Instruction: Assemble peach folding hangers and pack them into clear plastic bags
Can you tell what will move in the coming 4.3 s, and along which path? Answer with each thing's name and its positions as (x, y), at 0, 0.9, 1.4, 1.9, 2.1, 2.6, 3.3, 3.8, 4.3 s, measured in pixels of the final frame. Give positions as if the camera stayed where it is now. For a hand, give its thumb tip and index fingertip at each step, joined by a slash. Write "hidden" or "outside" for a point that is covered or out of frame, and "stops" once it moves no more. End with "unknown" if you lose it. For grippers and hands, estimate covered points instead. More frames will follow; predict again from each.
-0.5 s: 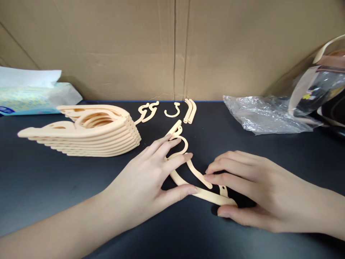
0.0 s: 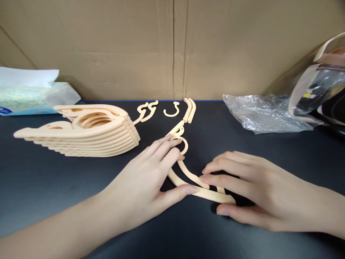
peach folding hanger: (180, 170) (180, 166) (181, 166) (182, 167) (182, 167) (183, 167) (183, 168) (184, 170) (187, 171)
left hand: (196, 188)/(186, 162) (192, 184)/(185, 154) (195, 188)/(190, 144) (195, 186)/(189, 142) (197, 188)/(186, 140) (195, 186)/(187, 141) (191, 183)/(191, 147) (188, 177)/(191, 151) (176, 168)/(190, 155)
right hand: (216, 206)/(204, 189) (215, 194)/(200, 183) (216, 196)/(199, 181) (216, 196)/(200, 186) (216, 195)/(200, 189) (217, 196)/(202, 191) (214, 187)/(200, 170) (214, 179)/(200, 164) (220, 168)/(203, 169)

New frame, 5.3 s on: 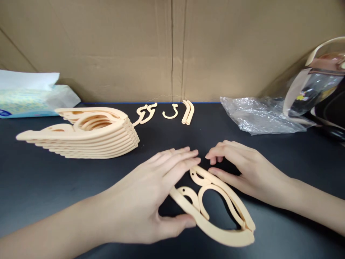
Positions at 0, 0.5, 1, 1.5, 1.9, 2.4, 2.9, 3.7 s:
peach folding hanger: (210, 204) (197, 175) (191, 163) (191, 172) (191, 173) (194, 183) (92, 116) (79, 121)
left hand: (191, 218)/(203, 163) (190, 192)/(190, 153) (194, 184)/(189, 140) (198, 205)/(194, 144) (198, 205)/(194, 145) (188, 188)/(204, 152) (98, 135)/(108, 89) (73, 130)/(91, 100)
right hand: (211, 166)/(206, 163) (212, 157)/(219, 171) (216, 158)/(221, 170) (217, 170)/(214, 181) (217, 171)/(213, 181) (226, 186)/(219, 188) (228, 170)/(210, 178) (218, 161)/(210, 170)

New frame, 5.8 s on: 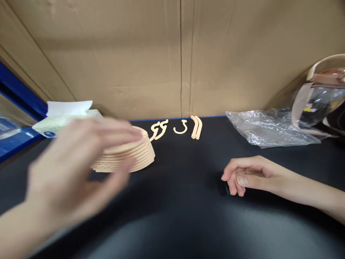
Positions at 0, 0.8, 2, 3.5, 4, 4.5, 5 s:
peach hanger hook: (182, 129) (182, 129) (182, 129) (196, 218) (195, 221) (192, 220) (192, 219)
long curved peach hanger arm: (196, 126) (196, 126) (204, 129) (201, 130) (203, 128) (210, 130) (214, 136)
long curved peach hanger arm: (200, 126) (200, 126) (207, 127) (204, 129) (207, 127) (212, 128) (214, 132)
left hand: (138, 167)/(152, 160) (174, 207)/(191, 194) (174, 210)/(189, 196) (176, 221)/(189, 189) (175, 223)/(190, 191) (167, 214)/(190, 191) (168, 214)/(189, 193)
right hand: (233, 179)/(225, 185) (231, 176)/(223, 182) (200, 128)/(202, 121) (198, 189)/(195, 178) (207, 140)/(205, 131) (211, 138)/(214, 135) (222, 138)/(218, 134)

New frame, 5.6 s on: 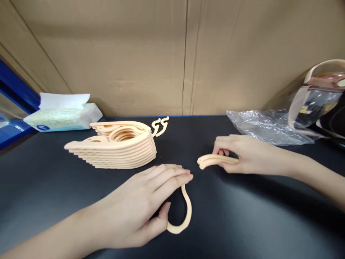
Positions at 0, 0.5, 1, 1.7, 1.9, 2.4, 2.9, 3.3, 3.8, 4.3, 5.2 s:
peach hanger hook: (187, 210) (187, 209) (186, 209) (185, 211) (185, 211) (185, 211) (186, 213) (186, 214) (187, 212) (184, 196) (178, 195)
long curved peach hanger arm: (218, 162) (229, 204) (233, 206) stops
long curved peach hanger arm: (217, 157) (227, 195) stops
pair of small S-shaped peach clips: (160, 127) (160, 127) (160, 127) (160, 127) (159, 127) (158, 129) (155, 127) (153, 126) (170, 133) (212, 161) (214, 162)
left hand: (164, 201)/(194, 182) (167, 201)/(194, 183) (170, 200)/(195, 182) (167, 197)/(192, 183) (168, 196)/(192, 182) (169, 195)/(192, 182) (169, 196)/(192, 181) (168, 194)/(191, 181) (168, 196)/(190, 183) (165, 186)/(188, 173) (195, 194)/(199, 175)
right hand: (223, 162)/(219, 162) (230, 199)/(232, 197) (221, 213)/(221, 192) (165, 130)/(163, 123) (158, 137)/(161, 120) (166, 128)/(160, 122) (159, 122)/(155, 119) (152, 125)/(151, 122) (172, 126)/(169, 129) (219, 153)/(211, 154) (221, 162)/(213, 160)

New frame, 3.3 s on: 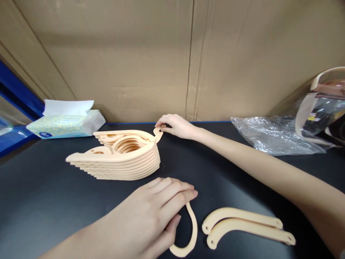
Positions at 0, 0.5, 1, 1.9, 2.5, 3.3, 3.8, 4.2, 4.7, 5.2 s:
peach hanger hook: (192, 229) (191, 230) (191, 211) (192, 207) (193, 199) (193, 200) (193, 199) (193, 198) (191, 199) (189, 197)
pair of small S-shaped peach clips: (158, 134) (175, 142) (222, 174) (226, 177) (222, 177) (222, 176) (219, 175) stops
left hand: (175, 212)/(200, 197) (176, 214)/(199, 199) (171, 200)/(196, 187) (205, 213)/(208, 189) (199, 204)/(206, 186) (198, 205)/(208, 184) (198, 204)/(208, 185) (196, 199)/(202, 187) (189, 203)/(182, 217) (187, 194)/(180, 214)
right hand: (156, 132)/(155, 128) (177, 133)/(173, 136) (227, 164)/(218, 164) (231, 173)/(222, 171) (229, 174)/(216, 166) (231, 175)/(216, 166) (231, 176)/(217, 166) (232, 176)/(219, 165) (231, 176)/(218, 166) (233, 175)/(219, 164)

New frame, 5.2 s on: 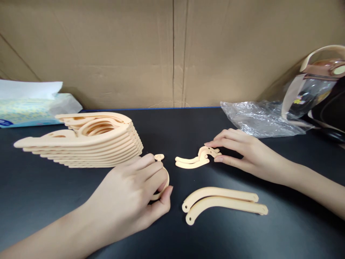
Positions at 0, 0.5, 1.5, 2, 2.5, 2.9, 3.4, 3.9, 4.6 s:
peach hanger hook: (167, 181) (170, 176) (204, 191) (211, 158) (212, 152) (211, 151) (212, 150) (213, 150) (221, 141)
long curved peach hanger arm: (223, 204) (223, 204) (223, 204) (225, 205) (228, 225) (196, 241) (169, 232) (158, 204) (149, 186)
left hand: (164, 178)/(156, 198) (169, 177)/(161, 191) (184, 208)/(186, 200) (195, 245)/(198, 216) (187, 222)/(183, 225) (181, 217)/(184, 225) (162, 211)/(175, 229) (170, 190)/(176, 190) (173, 184)/(181, 182)
right hand: (214, 158)/(202, 148) (216, 154)/(206, 146) (238, 190)/(207, 181) (229, 148)/(221, 153) (221, 154)/(218, 150) (220, 155)/(216, 152) (222, 154)/(219, 153) (220, 154)/(221, 154) (218, 155)/(226, 161)

